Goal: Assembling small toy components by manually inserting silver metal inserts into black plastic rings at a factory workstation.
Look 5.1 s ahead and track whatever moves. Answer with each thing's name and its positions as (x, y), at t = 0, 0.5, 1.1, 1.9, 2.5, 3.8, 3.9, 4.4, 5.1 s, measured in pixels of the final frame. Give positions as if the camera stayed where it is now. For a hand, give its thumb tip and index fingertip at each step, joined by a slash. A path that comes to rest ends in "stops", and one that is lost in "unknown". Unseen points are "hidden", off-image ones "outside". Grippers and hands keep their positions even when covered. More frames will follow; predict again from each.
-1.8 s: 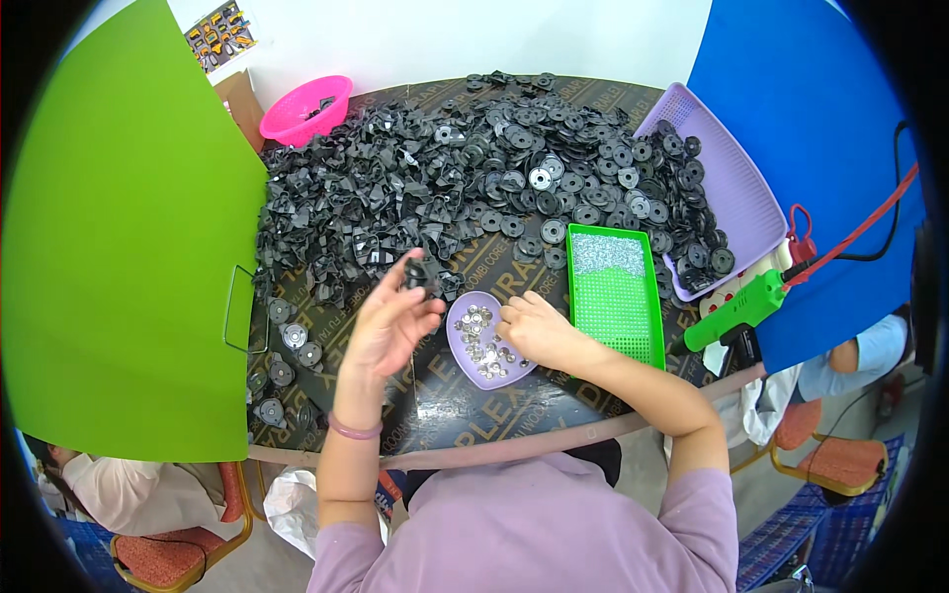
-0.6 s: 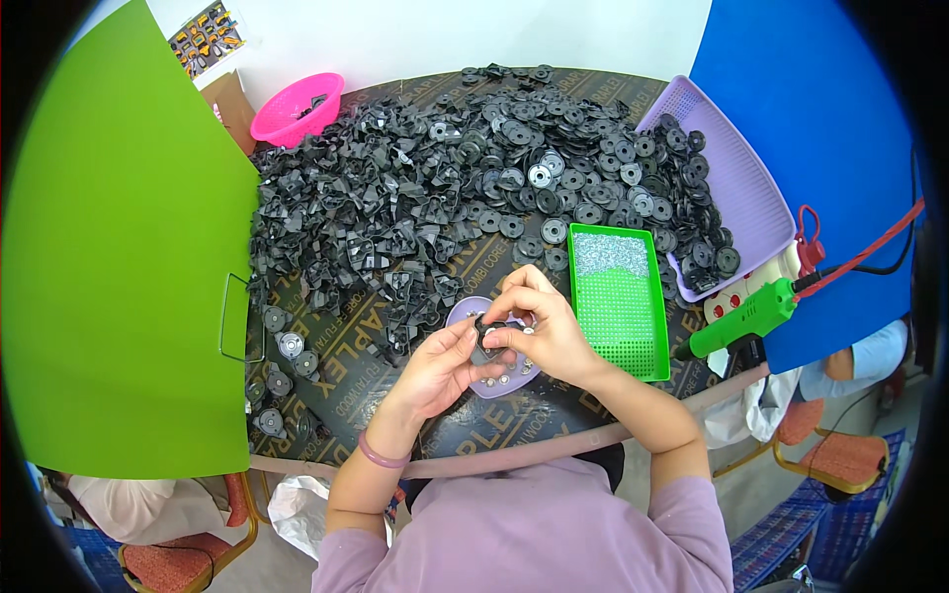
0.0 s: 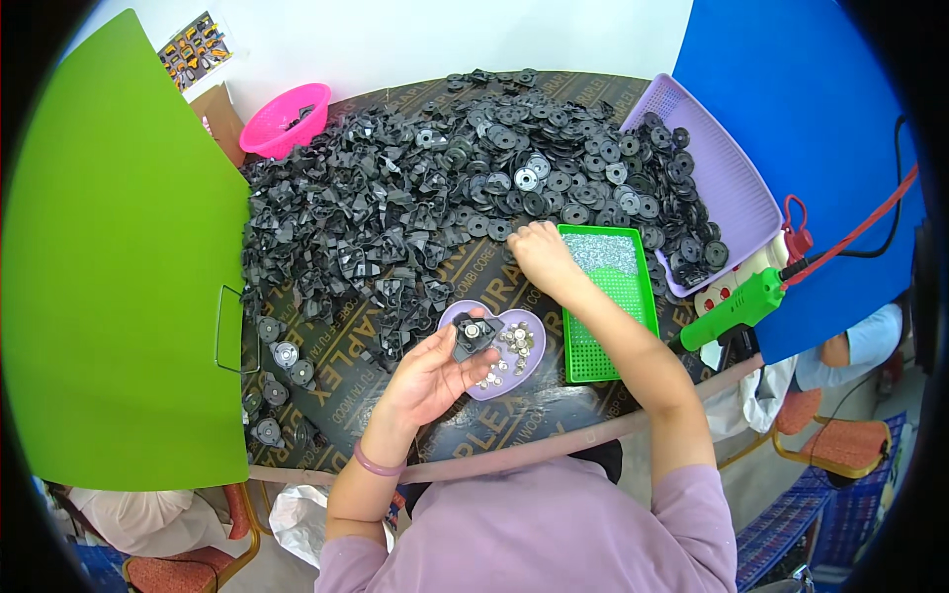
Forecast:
black plastic base 1: (473, 337) (477, 363) (474, 373) hidden hidden hidden hidden hidden hidden
silver metal insert 1: (472, 331) (489, 349) (487, 357) hidden hidden hidden hidden hidden hidden
black plastic ring 1: (516, 242) (489, 351) (485, 361) (319, 397) (309, 395) stops
black plastic base 2: hidden hidden hidden hidden (391, 344) (450, 328) (450, 328) (471, 347) (472, 351)
left hand: (446, 326)/(479, 314) (457, 338)/(489, 330) (458, 346)/(490, 338) (320, 391)/(312, 380) (395, 332)/(390, 327) (431, 331)/(444, 313) (431, 332)/(444, 313) (452, 344)/(469, 325) (444, 345)/(467, 326)
right hand: (519, 254)/(519, 244) (479, 328)/(483, 322) (482, 347)/(478, 340) (510, 349)/(498, 336) (512, 333)/(501, 325) (524, 335)/(523, 325) (524, 336)/(523, 324) (494, 329)/(495, 322) (523, 269)/(517, 251)

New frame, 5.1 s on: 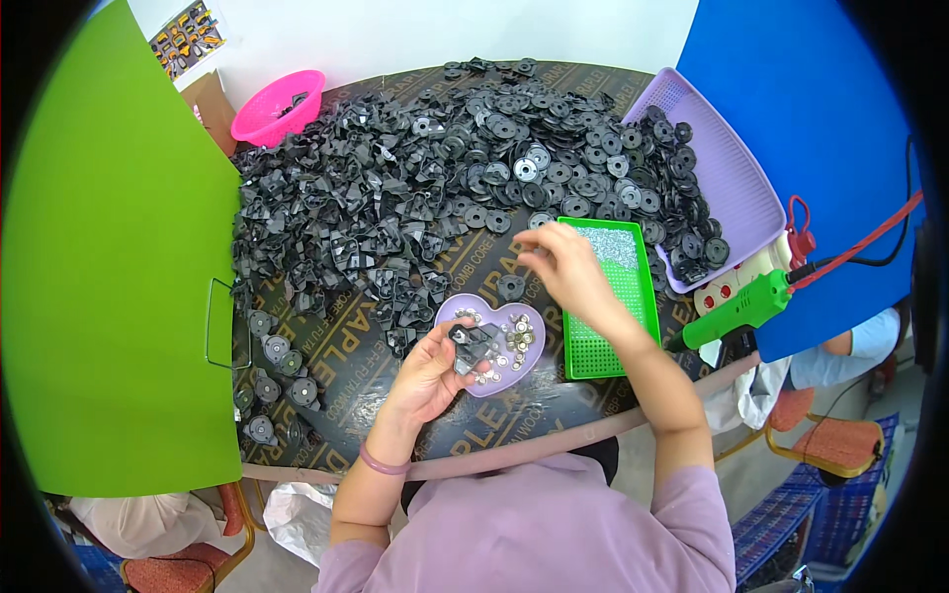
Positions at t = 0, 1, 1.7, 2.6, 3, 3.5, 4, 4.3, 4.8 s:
black plastic base 2: (472, 345) (430, 322) (475, 349) (487, 359) (484, 367) hidden hidden hidden hidden
black plastic ring 2: hidden hidden hidden (496, 321) (483, 346) (484, 357) (343, 452) (268, 457) (231, 369)
left hand: (442, 340)/(466, 320) (393, 314)/(422, 298) (451, 334)/(476, 319) (464, 343)/(491, 336) (464, 354)/(482, 334) (465, 357)/(482, 340) (328, 455)/(321, 442) (266, 462)/(256, 449) (221, 365)/(214, 351)
right hand: (524, 262)/(518, 243) (483, 335)/(476, 322) (480, 344)/(482, 335) (513, 326)/(515, 301) (493, 372)/(501, 361) (499, 390)/(501, 374) (527, 382)/(527, 375) (520, 384)/(520, 378) unknown

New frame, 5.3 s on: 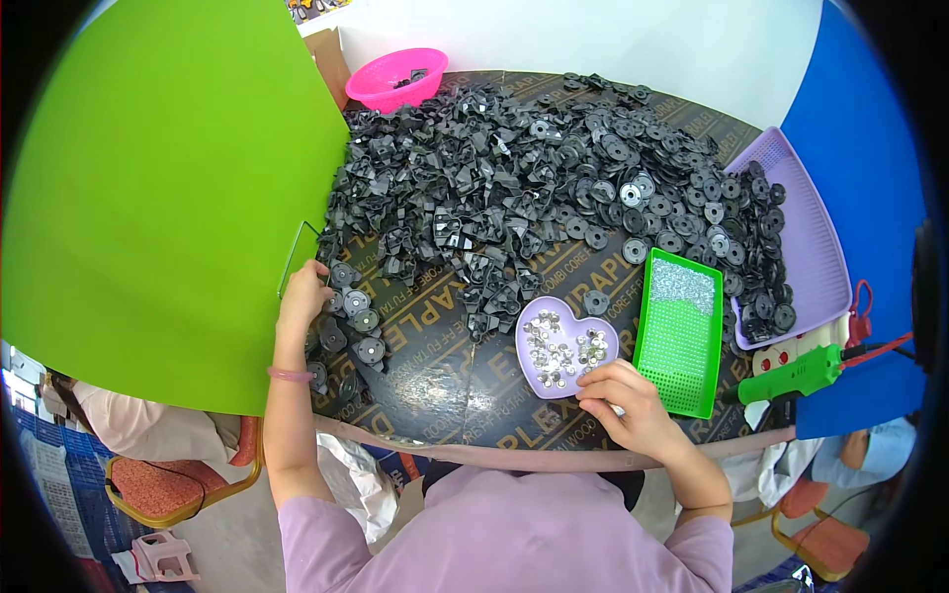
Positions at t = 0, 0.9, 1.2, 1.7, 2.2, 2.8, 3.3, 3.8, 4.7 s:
black plastic base 3: hidden (494, 271) (566, 336) (570, 332) (547, 320) (547, 326) (550, 331) hidden hidden
black plastic ring 3: (635, 251) (635, 251) (635, 251) (635, 251) (635, 242) (608, 294) (557, 346) (556, 344) (476, 375)
left hand: (327, 292)/(322, 273) (478, 250)/(478, 264) (556, 310)/(558, 314) (544, 310)/(563, 303) (522, 302)/(552, 294) (520, 304)/(550, 302) (534, 318)/(564, 321) (537, 326)/(564, 324) (460, 379)/(465, 361)
right hand: (585, 405)/(586, 397) (594, 339)/(596, 337) (584, 342)/(586, 339) (572, 328)/(579, 313) (632, 253)/(630, 241) (619, 294)/(619, 293) (582, 364)/(576, 354) (579, 373)/(575, 358) (610, 362)/(610, 355)

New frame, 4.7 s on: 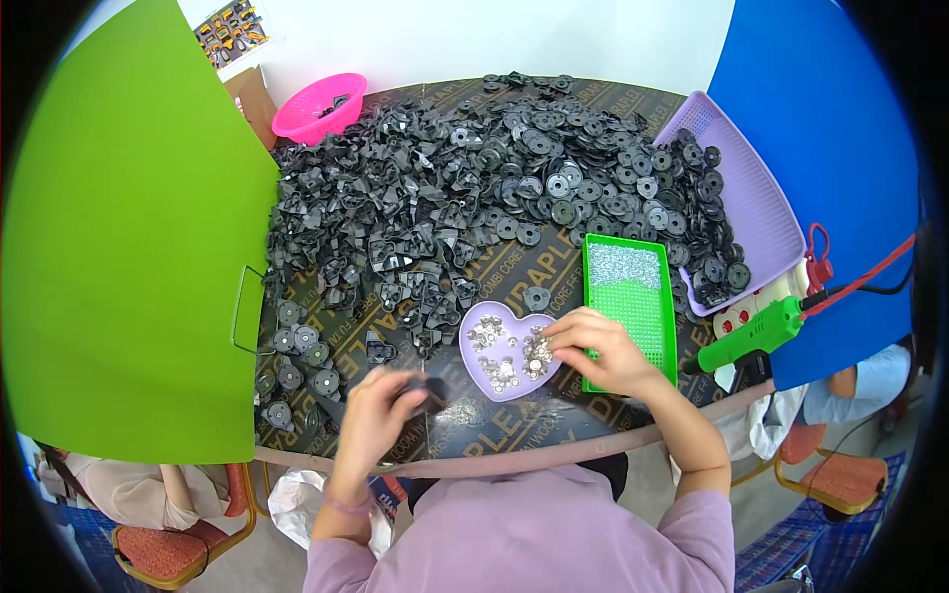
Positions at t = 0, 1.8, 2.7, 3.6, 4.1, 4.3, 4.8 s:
black plastic ring 3: (427, 390) (345, 391) stops
black plastic base 4: hidden (454, 305) (462, 301) (492, 339) stops
black plastic ring 4: (535, 298) hidden hidden hidden hidden (561, 304) (558, 306)
left hand: (414, 396)/(416, 378) (447, 299)/(457, 276) (451, 303)/(461, 279) (480, 335)/(501, 315) (484, 338)/(507, 315) (483, 336)/(505, 313) (476, 338)/(502, 309)
right hand: (557, 355)/(555, 348) (520, 357)/(509, 350) (507, 374)/(502, 363) (507, 342)/(505, 327) (526, 327)/(517, 302) (561, 289)/(531, 270) (576, 290)/(551, 258)

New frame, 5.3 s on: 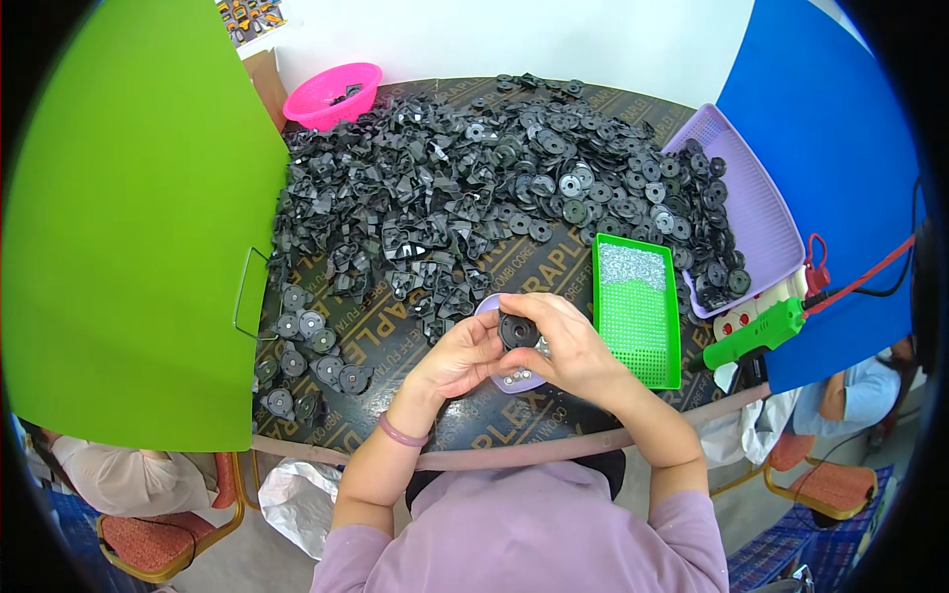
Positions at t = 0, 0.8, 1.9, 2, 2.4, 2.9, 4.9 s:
black plastic ring 4: (517, 331) (507, 344) (348, 402) stops
black plastic base 5: hidden hidden hidden hidden (397, 263) (515, 337) (490, 345)
left hand: (498, 336)/(518, 307) (504, 353)/(509, 330) (337, 265)/(323, 252) (335, 262)/(324, 251) (384, 268)/(386, 251) (502, 332)/(505, 309) (483, 353)/(486, 318)
right hand: (509, 361)/(508, 298) (521, 375)/(529, 301) (545, 342)/(540, 336) (549, 342)/(544, 339) (547, 327)/(547, 322) (538, 330)/(538, 322) (513, 326)/(525, 329)

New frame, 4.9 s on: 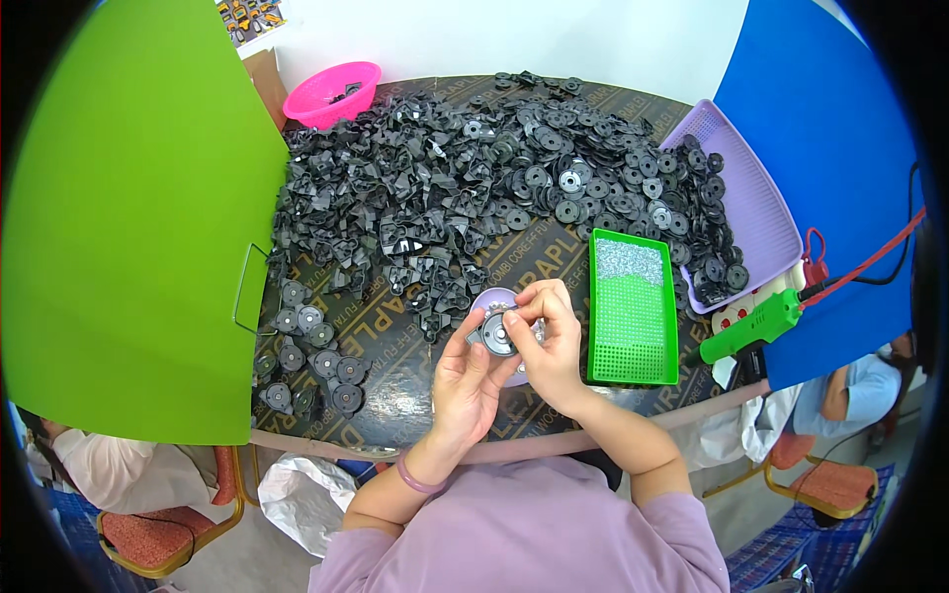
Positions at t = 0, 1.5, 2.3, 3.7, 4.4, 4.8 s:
black plastic ring 5: (500, 332) (335, 418) stops
black plastic base 6: hidden hidden (354, 271) (478, 363) (490, 371) (481, 365)
silver metal insert 5: hidden hidden hidden (514, 341) (493, 366) (482, 362)
black plastic ring 6: hidden hidden hidden (561, 216) (561, 216) (550, 254)
left hand: (477, 346)/(481, 312) (338, 420)/(316, 415) (348, 285)/(345, 263) (454, 365)/(476, 338) (465, 372)/(492, 345) (451, 364)/(481, 338)
right hand: (507, 319)/(519, 323) (522, 322)/(522, 318) (544, 331)/(540, 322) (525, 346)/(527, 341) (541, 328)/(535, 317) (568, 218)/(566, 213)

